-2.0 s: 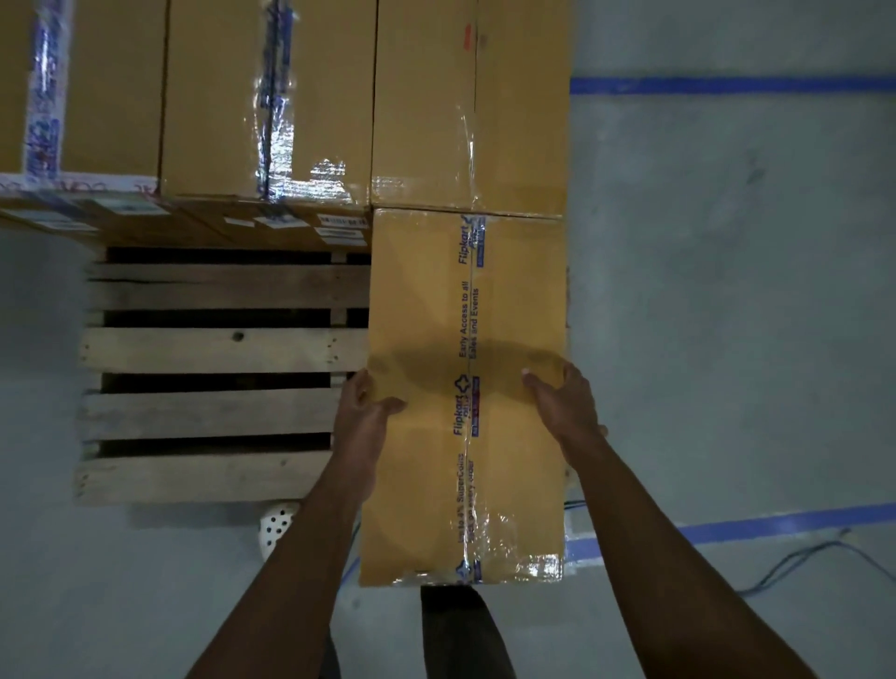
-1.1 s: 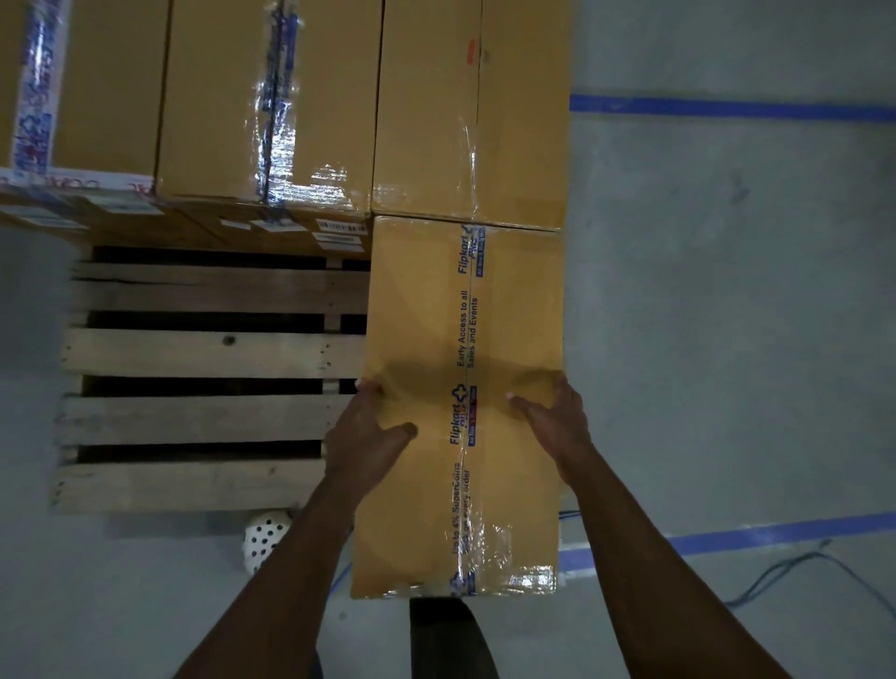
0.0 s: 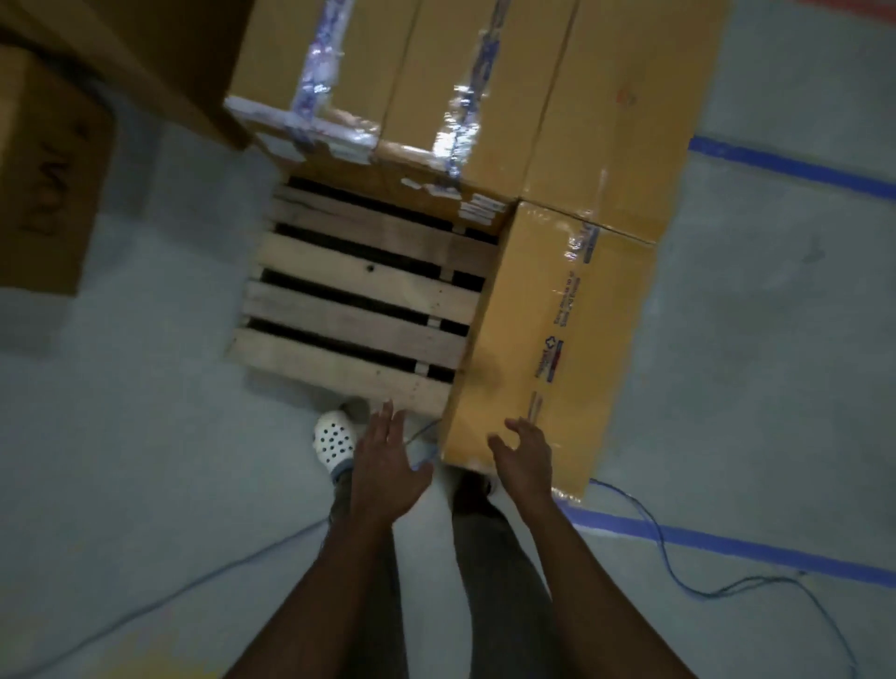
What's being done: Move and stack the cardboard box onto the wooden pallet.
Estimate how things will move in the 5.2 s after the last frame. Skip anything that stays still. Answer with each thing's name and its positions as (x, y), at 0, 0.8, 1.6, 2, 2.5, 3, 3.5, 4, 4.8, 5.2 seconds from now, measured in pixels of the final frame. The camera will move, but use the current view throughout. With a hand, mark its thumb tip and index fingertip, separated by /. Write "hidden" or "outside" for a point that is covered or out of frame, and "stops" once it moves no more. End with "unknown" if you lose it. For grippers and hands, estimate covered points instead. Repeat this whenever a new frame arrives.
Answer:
cardboard box with Flipkart tape: hidden outside outside outside outside outside outside outside (42, 362) (268, 350)
left hand: (433, 462)/(400, 416) outside outside outside outside outside outside outside outside (153, 310)/(151, 278)
right hand: (491, 438)/(505, 424) outside outside outside outside/(7, 162) outside outside outside outside/(80, 507) (309, 345)/(368, 391)

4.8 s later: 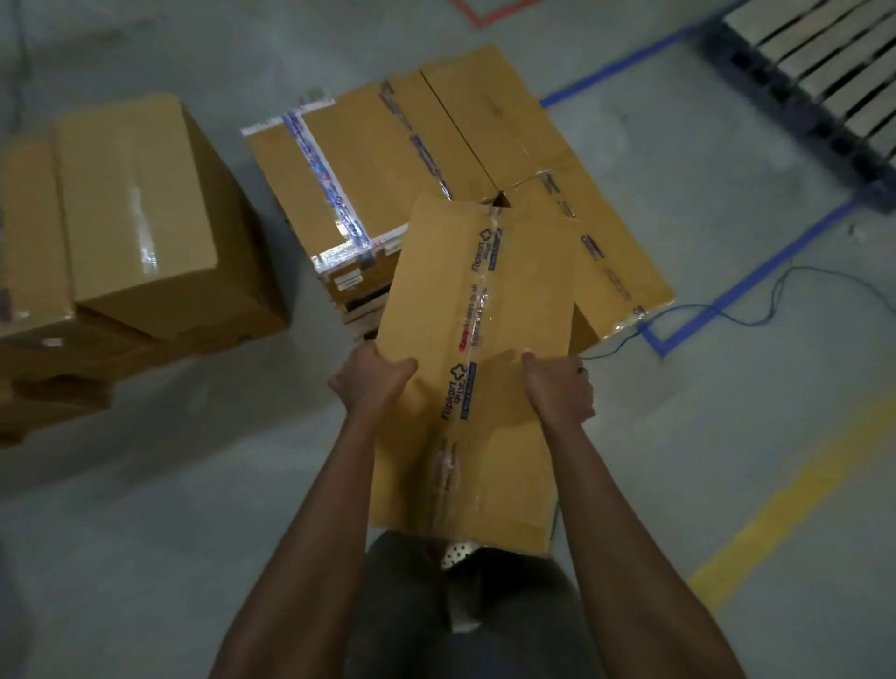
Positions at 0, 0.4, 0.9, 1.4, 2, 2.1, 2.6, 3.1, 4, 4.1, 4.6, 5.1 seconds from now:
cardboard box with Flipkart tape: (469, 367) (497, 334) (501, 295) stops
left hand: (415, 360)/(391, 363) (463, 331)/(440, 327) (493, 323)/(473, 314) (513, 353)/(493, 358) (519, 356)/(506, 371) (519, 353)/(505, 370) (518, 354)/(479, 342) (504, 349)/(473, 324) (505, 342)/(476, 326) (510, 343)/(474, 341) (521, 354)/(505, 371) (521, 356)/(505, 373)
right hand: (531, 346)/(573, 361) (535, 286)/(569, 292) (535, 263)/(559, 260) (560, 329)/(587, 330) (550, 329)/(578, 334) (548, 331)/(578, 334) (547, 323)/(567, 306) (539, 288)/(545, 268) (563, 311)/(580, 291) (577, 323)/(606, 316) (566, 327)/(581, 344) (566, 331)/(584, 344)

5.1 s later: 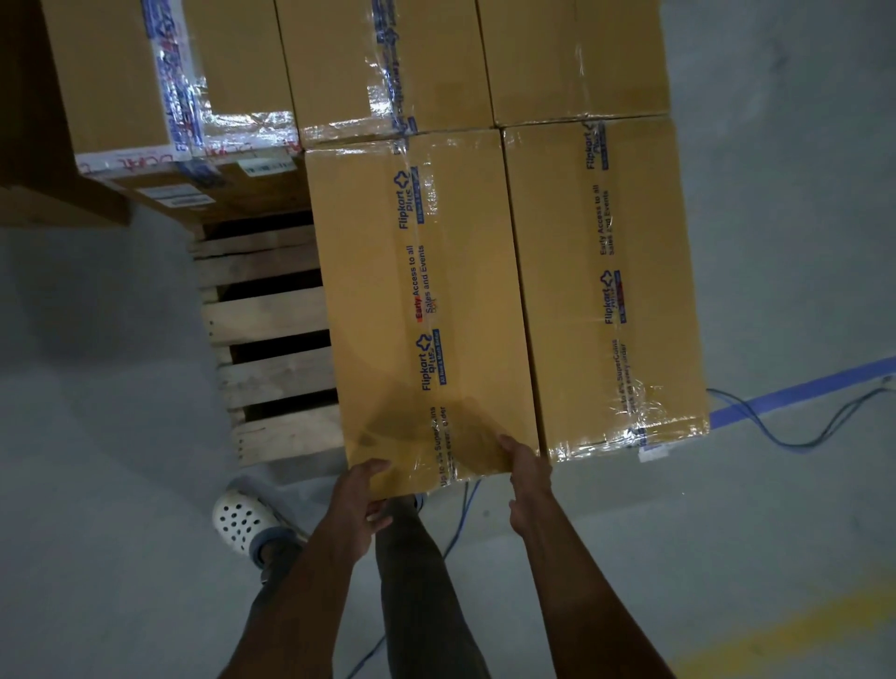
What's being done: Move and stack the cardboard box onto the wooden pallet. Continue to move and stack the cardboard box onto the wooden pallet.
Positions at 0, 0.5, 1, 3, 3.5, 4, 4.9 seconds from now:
cardboard box with Flipkart tape: (423, 311) (423, 308) (422, 307) (424, 313) (434, 310) (420, 303) (383, 311)
left hand: (392, 464)/(367, 468) (386, 474)/(334, 434) (392, 490)/(356, 432) (345, 605)/(334, 560) unknown
right hand: (496, 436)/(524, 455) (495, 442)/(555, 452) (471, 452)/(505, 408) unknown

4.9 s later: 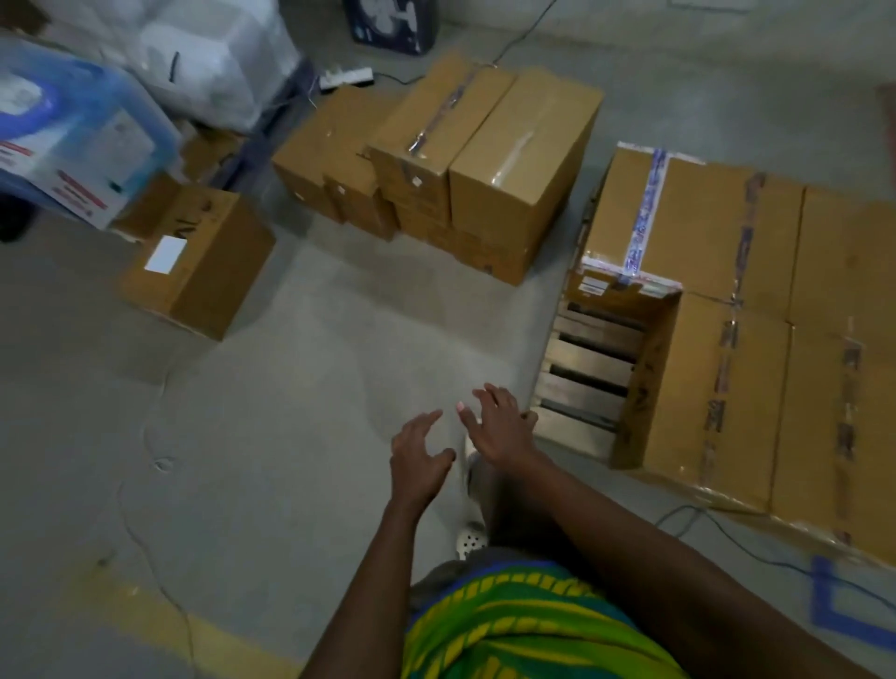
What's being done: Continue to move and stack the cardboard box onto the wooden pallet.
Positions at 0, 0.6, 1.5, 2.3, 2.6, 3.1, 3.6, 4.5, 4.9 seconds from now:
cardboard box with Flipkart tape: (437, 123) (437, 123) (437, 123) (450, 110) (446, 95) (369, 37) (305, 66) (330, 235) (381, 282)
left hand: (453, 457)/(443, 419) (379, 241)/(369, 220) (384, 78)/(387, 77) (407, 116)/(394, 114) (414, 90)/(407, 95) outside outside/(353, 1) (390, 198)/(407, 194) (446, 254)/(462, 248)
right hand: (461, 402)/(476, 392) (375, 190)/(391, 196) (417, 76)/(424, 84) (455, 117)/(479, 127) (457, 95)/(474, 114) (391, 54)/(383, 66) (264, 88)/(261, 87) (258, 239)/(263, 252) (318, 284)/(314, 290)

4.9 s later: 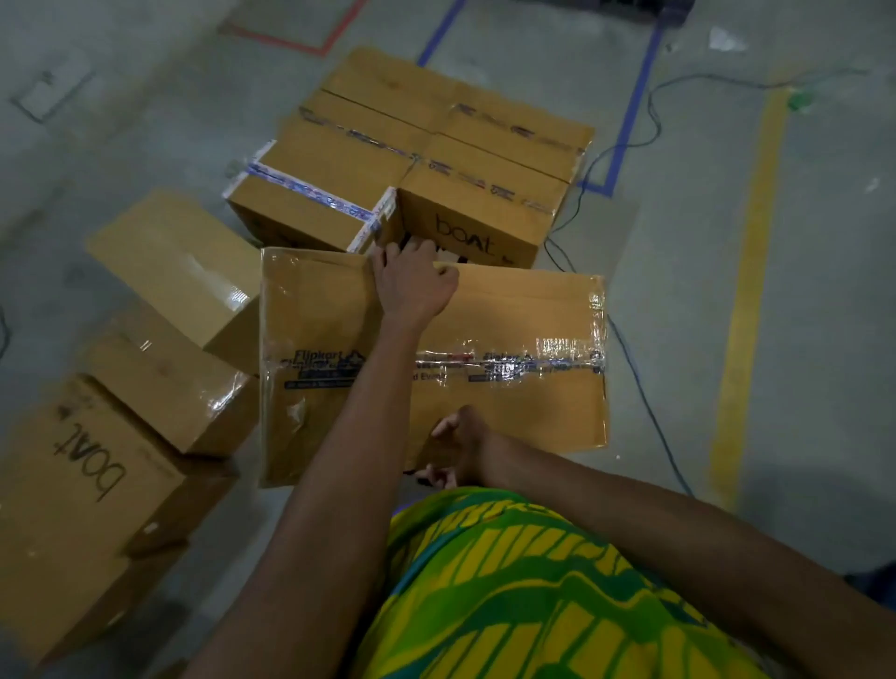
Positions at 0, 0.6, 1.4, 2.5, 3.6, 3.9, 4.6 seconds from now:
cardboard box with Flipkart tape: (434, 364) (471, 182) (465, 234) (435, 229) stops
left hand: (448, 266)/(434, 260) (483, 132)/(474, 143) (475, 228)/(476, 223) (427, 267)/(426, 270) (429, 261)/(404, 267) (426, 273)/(402, 268) (431, 274)/(407, 268)
right hand: (432, 430)/(437, 438) (461, 264)/(453, 277) (449, 275)/(446, 281) (451, 229)/(469, 222) (505, 270)/(518, 277) (499, 264)/(516, 270) (499, 261)/(513, 261)

